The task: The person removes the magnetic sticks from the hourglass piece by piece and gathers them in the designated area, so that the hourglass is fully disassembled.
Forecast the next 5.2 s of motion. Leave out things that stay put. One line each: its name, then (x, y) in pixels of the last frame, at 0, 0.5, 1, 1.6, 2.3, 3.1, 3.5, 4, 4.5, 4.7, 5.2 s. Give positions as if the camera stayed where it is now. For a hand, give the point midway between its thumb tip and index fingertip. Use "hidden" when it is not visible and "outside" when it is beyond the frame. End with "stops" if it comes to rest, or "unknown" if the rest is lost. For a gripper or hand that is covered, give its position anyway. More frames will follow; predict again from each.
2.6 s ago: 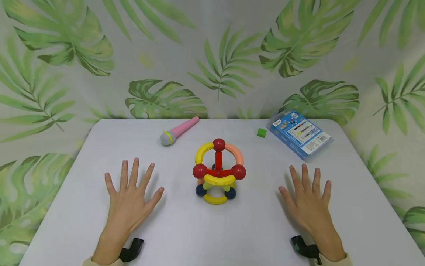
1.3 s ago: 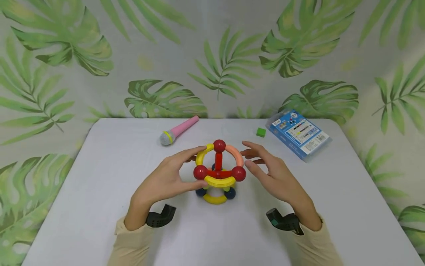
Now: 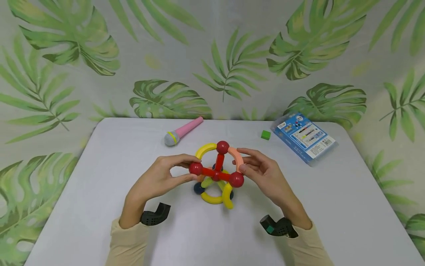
yellow curved magnetic stick: (226, 196) (226, 196) (227, 192) (226, 193) (235, 197) (247, 199) (262, 178) (259, 176) (258, 177) (256, 182) (256, 182)
right hand: (240, 158) (241, 158) (237, 184) (236, 183) (243, 187) (251, 188) (264, 166) (262, 166) (262, 171) (261, 165) (240, 160)

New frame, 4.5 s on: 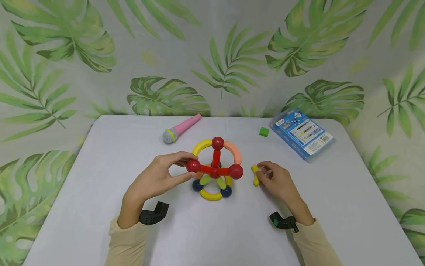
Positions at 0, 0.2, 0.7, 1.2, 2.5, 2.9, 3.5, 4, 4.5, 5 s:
peach curved magnetic stick: (234, 151) (234, 151) (234, 151) (234, 152) (238, 152) (239, 153) (243, 152) (240, 148) (259, 154) (269, 169)
red magnetic ball: (236, 171) (236, 171) (235, 172) (234, 175) (212, 242) stops
right hand: (260, 169) (259, 163) (238, 158) (239, 166) (241, 161) (241, 157) (248, 151) (248, 150) (264, 155) (274, 169)

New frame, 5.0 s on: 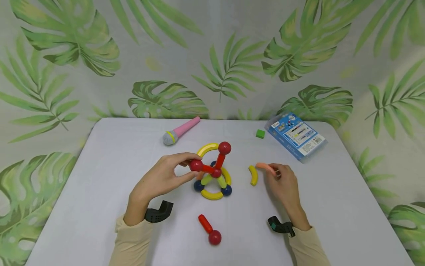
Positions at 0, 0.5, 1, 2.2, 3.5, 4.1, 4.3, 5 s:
peach curved magnetic stick: (266, 168) (261, 170) (260, 174) (260, 171) stops
red magnetic ball: (214, 237) (214, 237) (214, 237) (215, 230) (225, 174) (226, 170) stops
red straight magnetic stick: (205, 223) (205, 223) (205, 223) (203, 220) (210, 168) stops
right hand: (270, 169) (265, 171) (265, 175) (214, 230) (226, 174) (226, 170) stops

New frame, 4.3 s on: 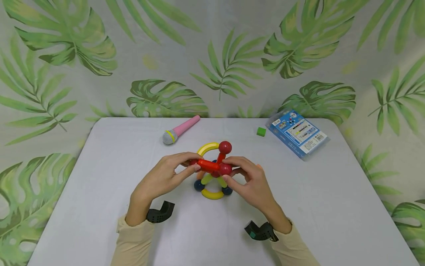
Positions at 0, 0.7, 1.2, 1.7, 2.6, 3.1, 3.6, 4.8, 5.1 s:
red magnetic ball: (226, 170) (225, 168) (224, 167) (227, 163) (225, 166) (232, 163) (261, 147) (281, 168) (281, 168)
red magnetic ball: (195, 165) (194, 165) (193, 166) (195, 167) (233, 226) (233, 226) (233, 226) (281, 182) (281, 182)
red straight magnetic stick: (207, 169) (207, 169) (207, 169) (207, 169) (207, 169) (207, 169) (207, 169) (270, 192) (271, 192)
left hand: (205, 165) (205, 167) (205, 167) (203, 164) (211, 170) (208, 170) (205, 169) (208, 171) (209, 174)
right hand: (226, 169) (227, 168) (229, 166) (233, 163) (231, 166) (239, 164) (265, 147) (278, 179) (278, 180)

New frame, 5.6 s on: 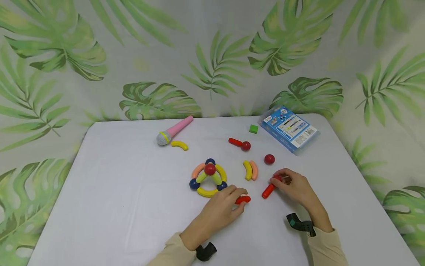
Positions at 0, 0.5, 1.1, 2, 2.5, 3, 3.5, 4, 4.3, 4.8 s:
red magnetic ball: (269, 159) (269, 159) (269, 159) (269, 159) (269, 159) (269, 159) (273, 167) (273, 151) (271, 151) (270, 147)
red magnetic ball: (278, 179) (276, 181) (232, 190) (239, 185) (257, 147) (261, 150) stops
red straight magnetic stick: (268, 191) (266, 195) (209, 196) (205, 198) (202, 202) (202, 201) (206, 200) (205, 204) stops
left hand: (248, 198) (258, 196) (222, 200) stops
right hand: (274, 178) (273, 179) (235, 188) (241, 184) (260, 147) (266, 149) (278, 166) (276, 148) (273, 148) (268, 145)

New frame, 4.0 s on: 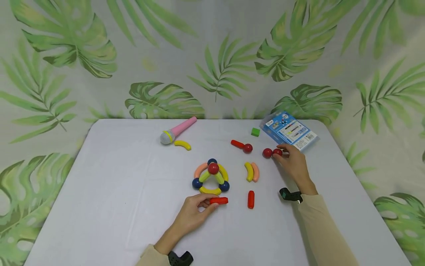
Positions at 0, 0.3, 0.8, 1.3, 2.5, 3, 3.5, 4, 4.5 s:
red magnetic ball: (248, 149) (248, 149) (248, 149) (248, 149) (254, 166) (241, 203) (239, 206) (251, 186) (254, 148)
red straight magnetic stick: (237, 144) (237, 144) (237, 144) (237, 144) (240, 163) (226, 204) stops
right hand: (278, 151) (274, 151) (269, 148) (268, 147) (255, 166) (240, 201) (238, 206) (250, 185) (255, 149)

